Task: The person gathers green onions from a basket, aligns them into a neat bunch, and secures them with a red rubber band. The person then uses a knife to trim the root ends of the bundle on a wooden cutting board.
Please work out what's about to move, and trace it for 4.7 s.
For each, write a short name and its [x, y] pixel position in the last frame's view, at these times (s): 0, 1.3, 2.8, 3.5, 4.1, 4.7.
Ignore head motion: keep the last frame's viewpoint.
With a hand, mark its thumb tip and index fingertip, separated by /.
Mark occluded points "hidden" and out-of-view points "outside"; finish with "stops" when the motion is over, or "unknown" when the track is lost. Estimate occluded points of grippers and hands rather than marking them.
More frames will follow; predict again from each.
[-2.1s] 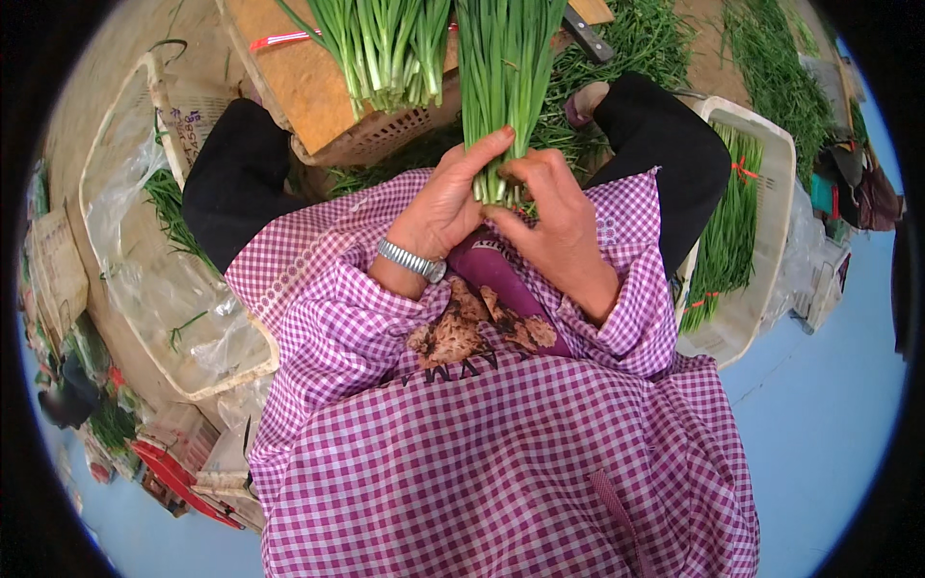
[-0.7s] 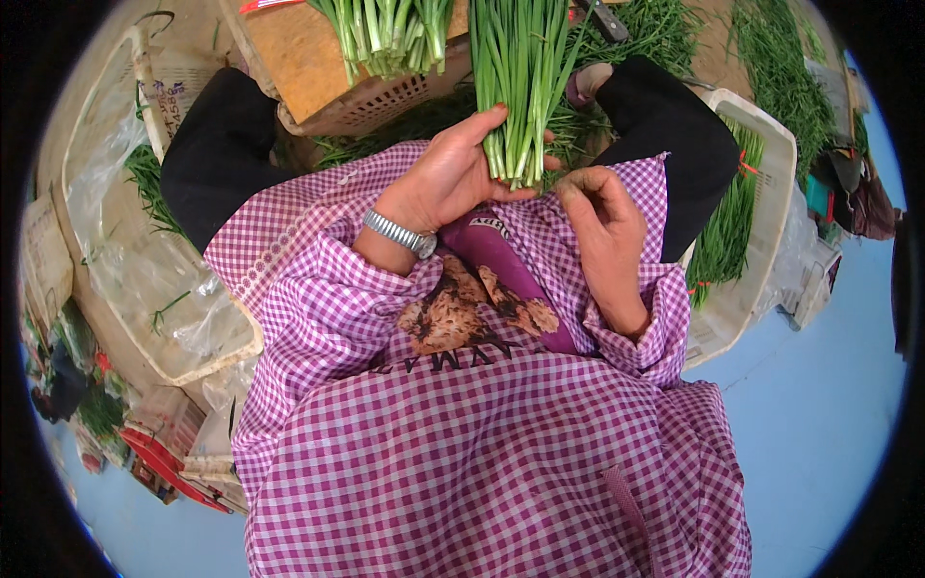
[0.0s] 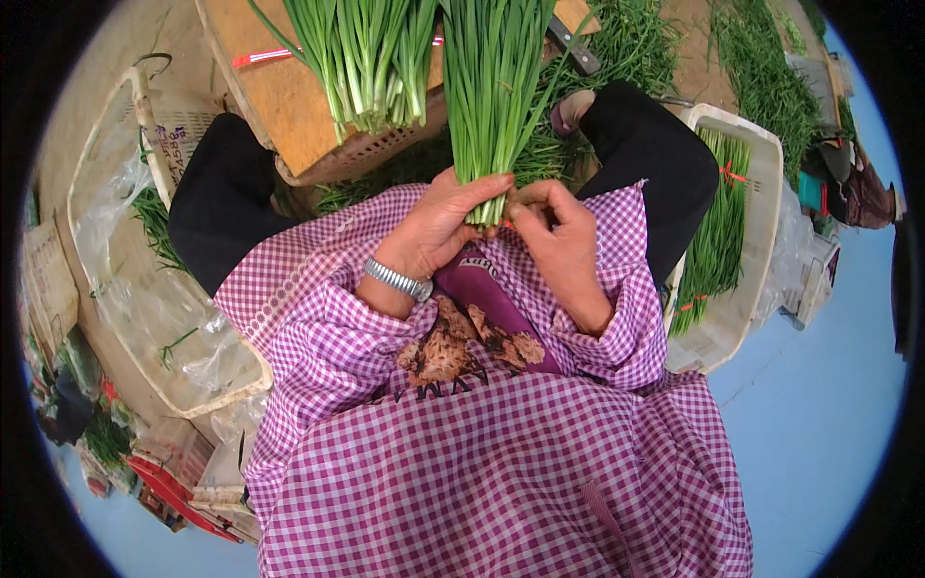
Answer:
bunch of green onions: [491, 94] [490, 53] [510, 105] outside [374, 44] [243, 243]
left hand: [502, 175]/[509, 175] [496, 185]/[492, 183] [504, 166]/[499, 154] [590, 31]/[582, 3] [399, 36]/[426, 9] [196, 225]/[203, 225]
right hand: [515, 205]/[522, 199] [519, 72]/[529, 63] [496, 186]/[480, 165] [504, 83]/[498, 12] [425, 161]/[417, 135] [395, 264]/[391, 246]

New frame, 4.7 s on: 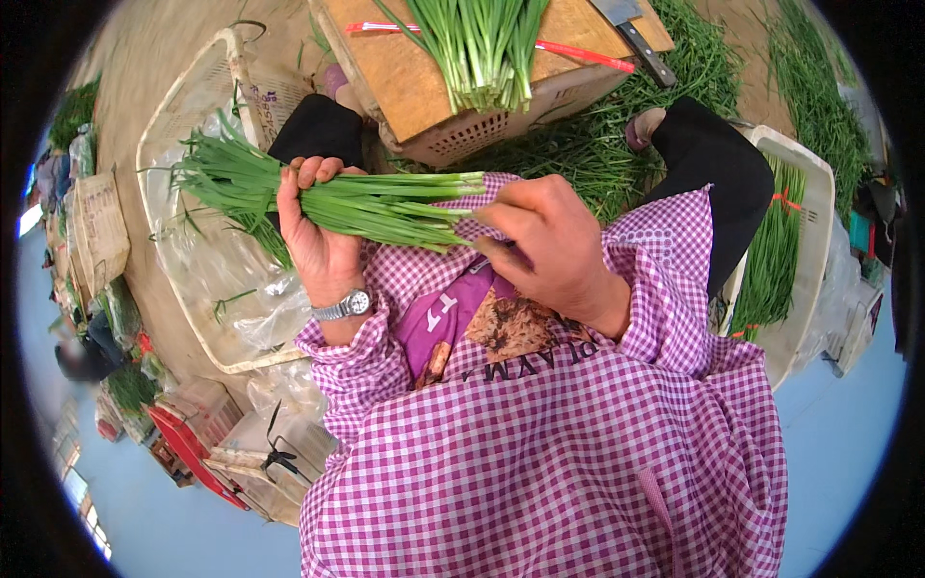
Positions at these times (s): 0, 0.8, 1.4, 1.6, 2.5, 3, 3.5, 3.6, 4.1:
left hand: [287, 172]/[294, 174] [324, 180]/[331, 176] [337, 180]/[344, 166] [322, 182]/[328, 174] [308, 185]/[318, 177] [310, 185]/[319, 174] [305, 183]/[315, 174] stops
right hand: [487, 234]/[488, 214] [434, 222]/[446, 204] [441, 200]/[444, 193] [501, 164]/[496, 160] [475, 233]/[486, 221] [498, 177]/[492, 175] [489, 221]/[495, 205] [472, 216]/[482, 200] [558, 161]/[535, 177]

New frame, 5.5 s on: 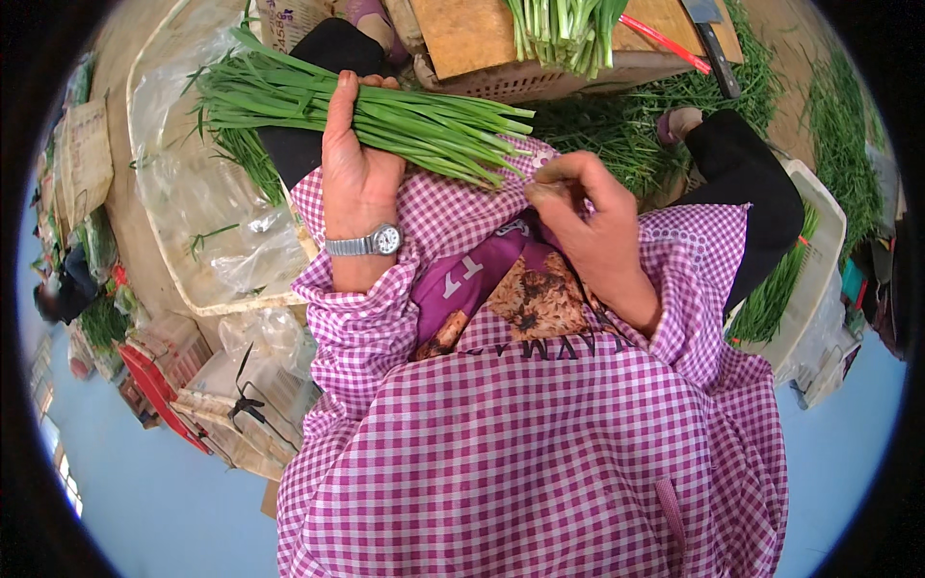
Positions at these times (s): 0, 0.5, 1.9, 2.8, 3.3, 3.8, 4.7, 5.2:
bunch of green onions: [369, 116] [370, 111] [356, 104] [382, 110] [381, 122] outside outside outside
red band: [650, 35] [650, 35] [650, 35] [650, 35] [650, 35] [650, 35] [650, 35] [661, 53]
left hand: [344, 80]/[353, 81] [342, 77]/[355, 78] [349, 106]/[395, 90] [443, 145]/[455, 125] [353, 82]/[382, 61] outside outside [548, 3]/outside
right hand: [534, 185]/[543, 177] [499, 189]/[500, 183] [459, 207]/[464, 151] [471, 232]/[458, 182] [485, 263]/[493, 208] [569, 2]/outside [565, 28]/[596, 45] [599, 29]/[605, 25]

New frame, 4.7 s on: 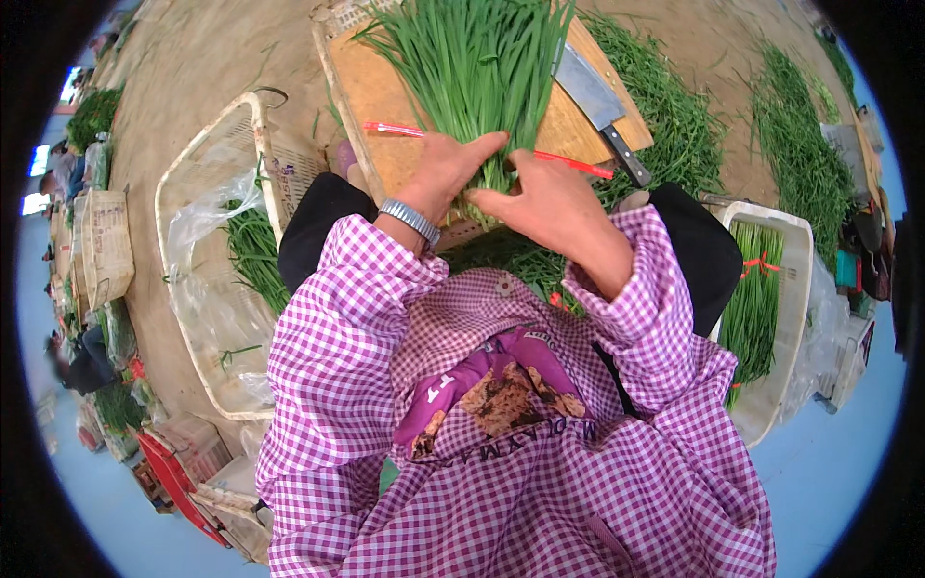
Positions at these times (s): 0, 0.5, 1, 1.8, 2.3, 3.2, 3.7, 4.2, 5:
bunch of green onions: [477, 87] [478, 94] [479, 98] [476, 86] [478, 75] [470, 88] [478, 93] [471, 104] [472, 107]
red band: [556, 160] [583, 166] [552, 151] [492, 134] [466, 158] [473, 164] [478, 157] [458, 185] [440, 186]
left hand: [505, 134]/[493, 132] [486, 145]/[472, 140] [481, 147]/[467, 136] [487, 153]/[469, 137] [496, 168]/[472, 152] [401, 128]/[412, 137] [428, 161]/[432, 157] [441, 180]/[436, 178] [442, 185]/[439, 181]
right hand: [485, 186]/[520, 185] [528, 161]/[535, 153] [560, 152]/[555, 140] [508, 142]/[508, 129] [487, 154]/[480, 147] [493, 147]/[490, 145] [497, 155]/[482, 145] [485, 178]/[482, 172] [474, 178]/[456, 176]

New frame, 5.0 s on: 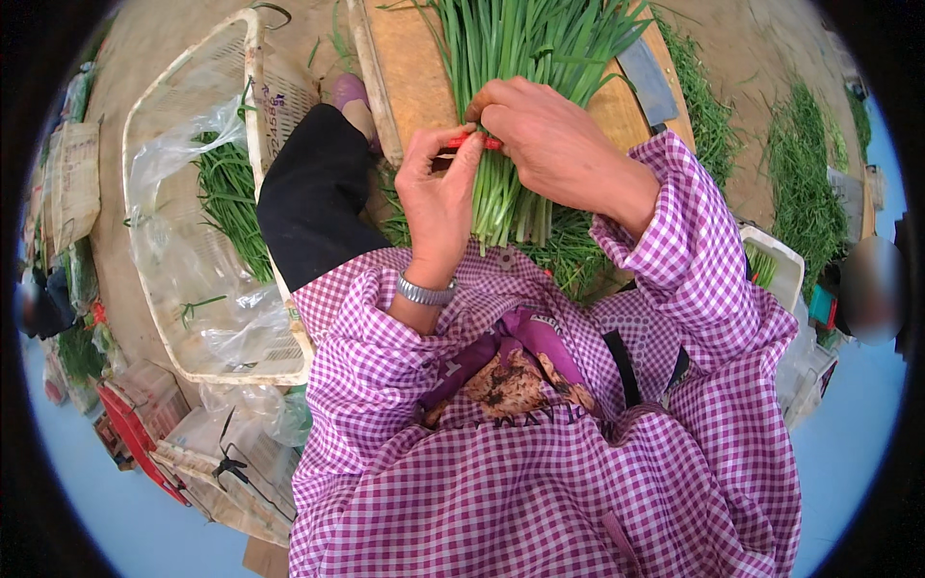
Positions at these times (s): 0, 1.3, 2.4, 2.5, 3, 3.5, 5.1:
bunch of green onions: [528, 65] [485, 156] [687, 57] [698, 61] [572, 89] [576, 81] [605, 94]
red band: [477, 143] [467, 227] [533, 93] [545, 80] [473, 67] [484, 66] [493, 113]
left hand: [474, 141]/[470, 136] [407, 216]/[410, 215] [510, 43]/[506, 43] [523, 19]/[510, 17] [489, 86]/[477, 87] [490, 82]/[481, 79] [489, 156]/[471, 74]
right hand: [514, 141]/[494, 135] [500, 207]/[471, 197] [575, 122]/[577, 92] [588, 110]/[581, 79] [560, 136]/[553, 121] [509, 81]/[496, 48] [490, 104]/[502, 116]

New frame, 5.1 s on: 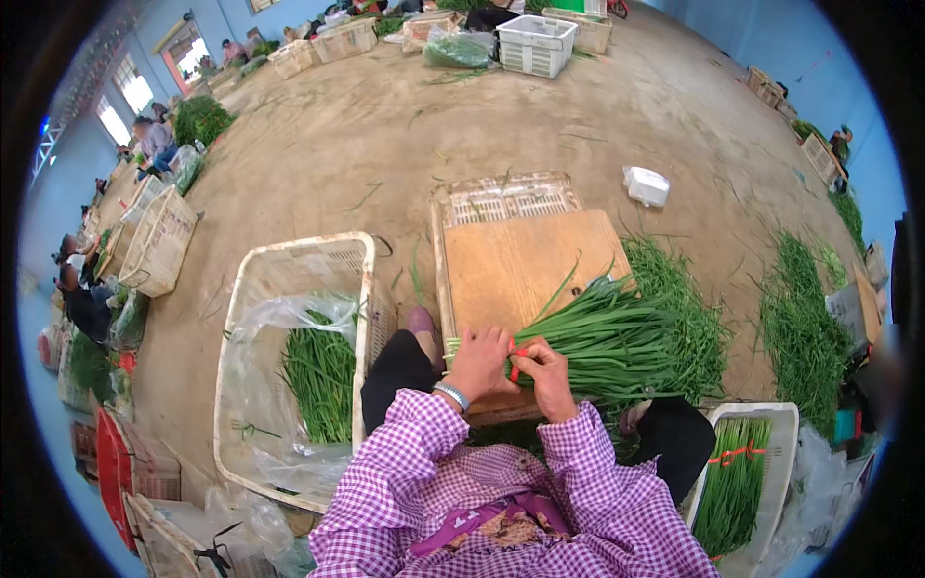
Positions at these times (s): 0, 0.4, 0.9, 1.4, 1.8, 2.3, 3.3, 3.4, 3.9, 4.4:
bunch of green onions: [585, 347] [584, 346] [583, 339] [583, 333] [580, 340] [498, 325] [496, 347] [495, 345] [480, 359] [523, 362]
red band: [516, 364] [516, 353] [515, 357] [513, 360] [514, 364] [506, 408] [544, 419] [543, 419] [562, 413] [603, 352]
left hand: [512, 391]/[505, 336] [510, 383]/[507, 344] [517, 380]/[512, 349] [516, 380]/[511, 346] [515, 375]/[509, 349] [542, 428]/[504, 400] [529, 413]/[564, 376] [532, 410]/[561, 380] [541, 429]/[568, 375] [605, 370]/[592, 331]
right hand: [514, 359]/[521, 367] [506, 367]/[518, 359] [517, 376]/[519, 361] [515, 376]/[528, 361] [515, 370]/[527, 367] [515, 407]/[528, 408] [560, 409]/[566, 411] [560, 410]/[567, 410] [574, 401]/[582, 404] [608, 362]/[619, 369]

